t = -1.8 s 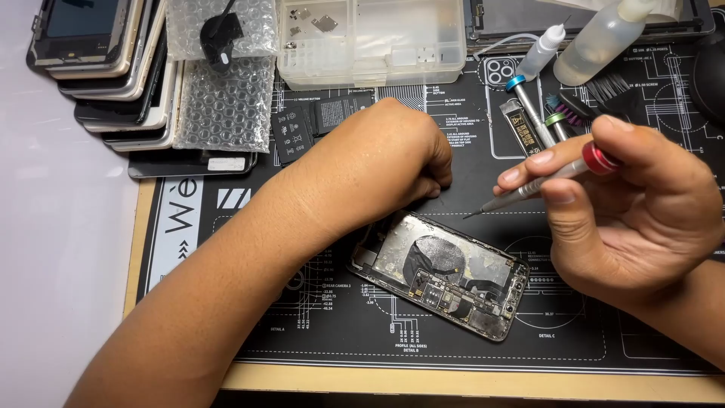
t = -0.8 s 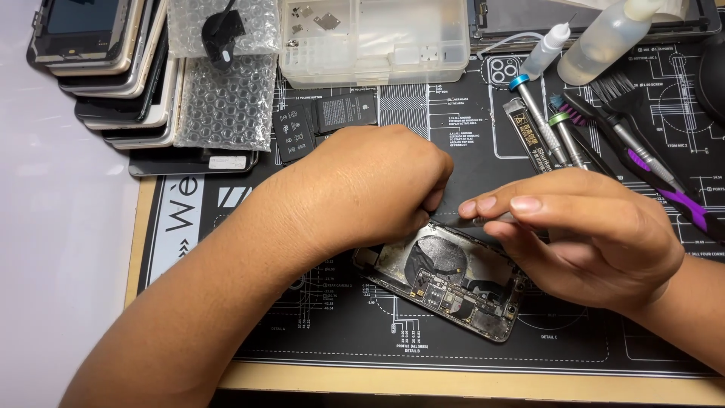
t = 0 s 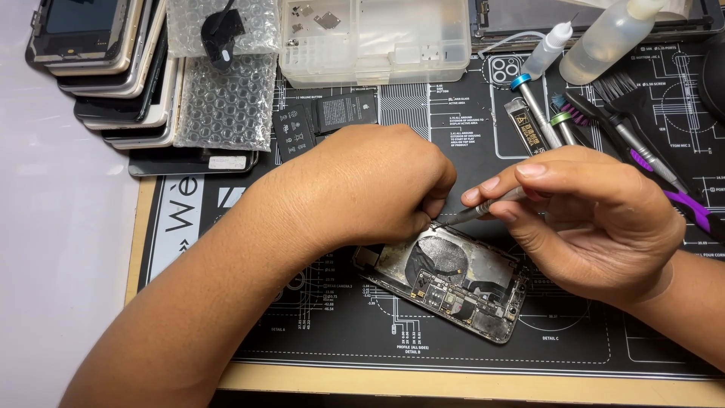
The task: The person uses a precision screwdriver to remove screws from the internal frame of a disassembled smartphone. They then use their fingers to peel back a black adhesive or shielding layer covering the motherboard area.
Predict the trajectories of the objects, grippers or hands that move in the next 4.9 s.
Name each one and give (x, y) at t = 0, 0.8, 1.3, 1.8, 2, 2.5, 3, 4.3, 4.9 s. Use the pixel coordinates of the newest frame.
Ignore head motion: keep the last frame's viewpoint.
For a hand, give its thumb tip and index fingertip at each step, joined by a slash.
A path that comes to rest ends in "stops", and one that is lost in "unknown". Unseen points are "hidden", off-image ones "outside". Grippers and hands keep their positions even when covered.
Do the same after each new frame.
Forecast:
red-capped precision screwdriver: (498, 202) (497, 241) (490, 261) (484, 266) (484, 264) (488, 268) (560, 246) (518, 302) (509, 302)
disassembled smartphone frame: (442, 275) (442, 279) (442, 281) (442, 281) (442, 280) (442, 280) (443, 273) (455, 321) (455, 322)
left hand: (420, 202)/(419, 215) (412, 217)/(422, 211) (418, 217)/(422, 207) (413, 209)/(417, 208) (413, 207)/(419, 207) (412, 220)/(415, 211) (405, 233)/(413, 233) (431, 258)/(420, 269) (429, 259)/(422, 270)
right hand: (497, 205)/(523, 172) (502, 245)/(520, 234) (502, 269)/(518, 267) (501, 286)/(506, 285) (504, 283)/(506, 280) (516, 289)/(522, 287) (658, 264)/(581, 242) (566, 333)/(509, 297) (572, 333)/(502, 293)

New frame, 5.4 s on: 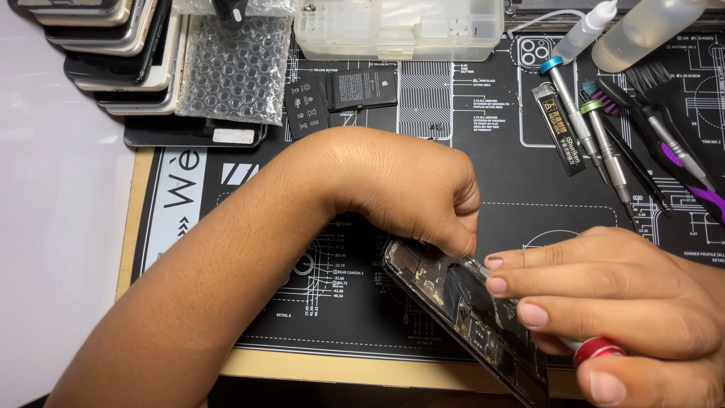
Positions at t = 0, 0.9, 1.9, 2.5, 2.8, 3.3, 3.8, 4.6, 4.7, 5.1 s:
red-capped precision screwdriver: (532, 311) (521, 320) (535, 297) (530, 306) (552, 307) (589, 104) (536, 106) stops
disassembled smartphone frame: (470, 315) (471, 315) (470, 314) (470, 313) (469, 313) (448, 307) (434, 292) stops
left hand: (451, 249)/(437, 263) (454, 246)/(446, 261) (459, 252)/(443, 261) (458, 254)/(446, 259) (452, 248)/(447, 258) (439, 243)/(428, 251) (426, 231)/(412, 241) stops
right hand: (589, 360)/(593, 379) (558, 392)/(491, 294) (595, 348)/(489, 271) (588, 374)/(487, 279) (651, 380)/(504, 281) (558, 110)/(674, 18) (518, 114)/(593, 28) (520, 117)/(584, 32) (521, 117)/(585, 32) (524, 113)/(594, 28)

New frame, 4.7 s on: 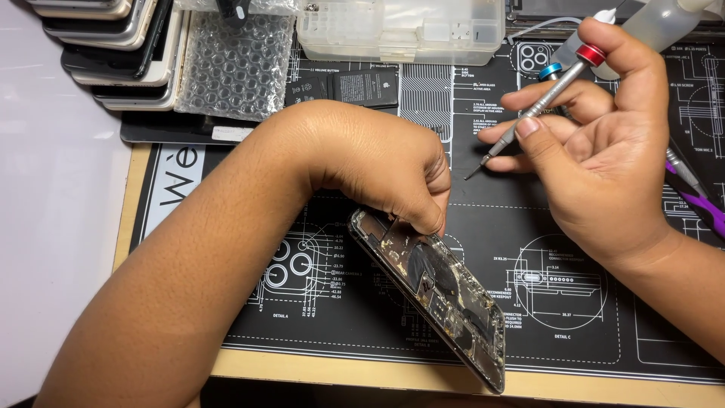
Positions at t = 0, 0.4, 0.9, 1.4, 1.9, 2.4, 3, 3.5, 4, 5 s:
red-capped precision screwdriver: (535, 111) (537, 111) (536, 112) (541, 114) (533, 155) (529, 152) (602, 307) (581, 267) (560, 264) (539, 272)
disassembled smartphone frame: (433, 291) (433, 291) (433, 293) (433, 291) (432, 290) (434, 289) (506, 282) (507, 252) (500, 260) (494, 262)
left hand: (422, 229)/(413, 240) (422, 228)/(410, 238) (423, 230)/(411, 240) (422, 227)/(408, 239) (423, 226)/(408, 239) (420, 227)/(406, 236) (474, 224)/(465, 229) (475, 201)/(469, 219) (473, 207)/(466, 221) (468, 210)/(461, 222)
right hand: (521, 121)/(586, 38) (524, 116)/(594, 34) (519, 115)/(585, 31) (523, 121)/(603, 32) (494, 168)/(596, 96) (492, 165)/(584, 94) (565, 318)/(567, 284) (650, 334)/(559, 246) (601, 305)/(546, 246) (568, 332)/(523, 249)

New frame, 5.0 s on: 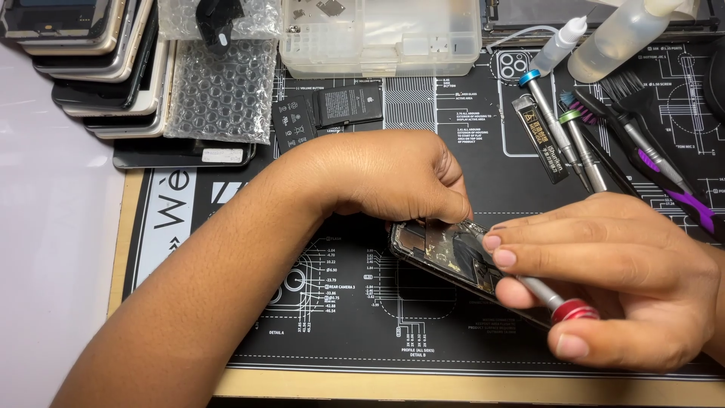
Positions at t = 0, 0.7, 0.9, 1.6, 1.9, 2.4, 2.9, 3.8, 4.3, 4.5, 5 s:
red-capped precision screwdriver: (527, 279) (496, 299) (496, 299) (487, 294) (492, 290) (498, 289) (506, 294) (520, 285) (520, 281) (561, 279) (575, 202)
left hand: (455, 220)/(450, 232) (456, 213)/(446, 228) (462, 200)/(448, 226) (459, 203)/(435, 222) (458, 204)/(439, 221) (456, 206)/(436, 224) (452, 200)/(438, 201) (447, 217)/(470, 229) (464, 220)/(461, 231) (457, 224)/(463, 231) (457, 221)/(473, 233)
right hand: (559, 338)/(509, 257) (493, 343)/(497, 381) (534, 353)/(506, 384) (504, 351)/(494, 382) (514, 358)/(505, 377) (522, 349)/(516, 374) (509, 318)/(513, 332) (555, 362)/(518, 287) (558, 353)/(512, 267) (627, 335)/(538, 260) (572, 208)/(665, 167)

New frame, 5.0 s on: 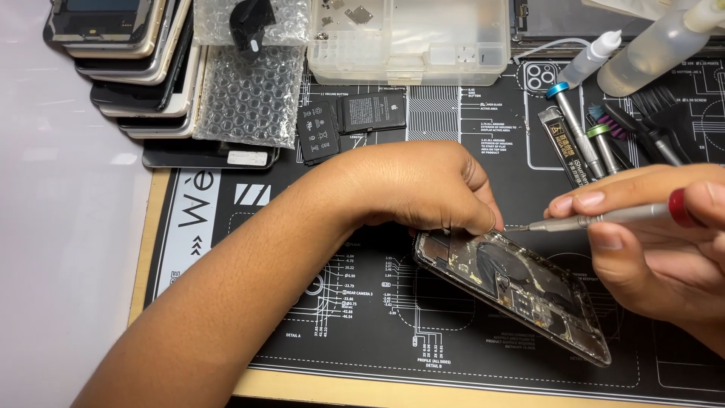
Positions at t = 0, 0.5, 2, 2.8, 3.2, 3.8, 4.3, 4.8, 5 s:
red-capped precision screwdriver: (606, 219) (580, 143) (577, 130) (592, 279) (577, 290) (559, 288) (539, 298) (509, 317) (506, 314)
left hand: (480, 231)/(496, 244) (491, 231)/(489, 241) (483, 233)/(481, 249) (476, 231)/(478, 254) (474, 233)/(469, 245) (474, 229)/(464, 244) (474, 228)/(459, 242) (473, 228)/(456, 237) (478, 229)/(464, 240)
right hand: (600, 224)/(708, 189) (587, 123)/(635, 58) (584, 110)/(622, 49) (689, 344)/(586, 270) (651, 348)/(560, 278) (620, 350)/(560, 292) (587, 366)/(574, 370) (510, 355)/(503, 391) (526, 384)/(497, 390)

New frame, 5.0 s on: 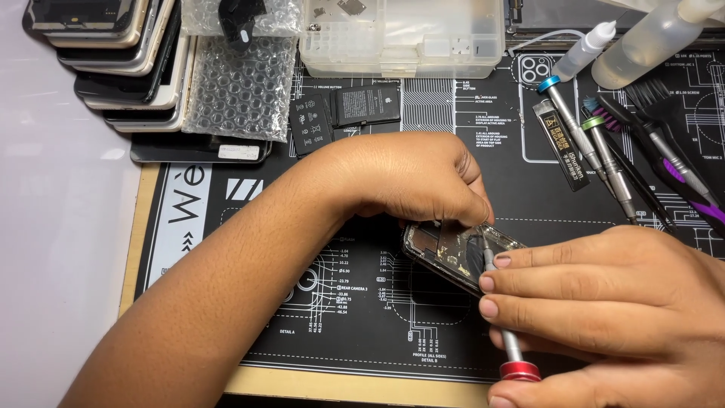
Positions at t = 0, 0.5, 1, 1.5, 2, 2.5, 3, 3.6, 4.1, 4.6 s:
right hand: (522, 378)/(494, 385) (533, 379)/(494, 386) (518, 352)/(492, 382) (527, 356)/(498, 381) (526, 342)/(495, 377) (516, 352)/(488, 381) (535, 376)/(480, 383) (491, 335)/(472, 374) (503, 339)/(473, 376) (533, 360)/(492, 378)

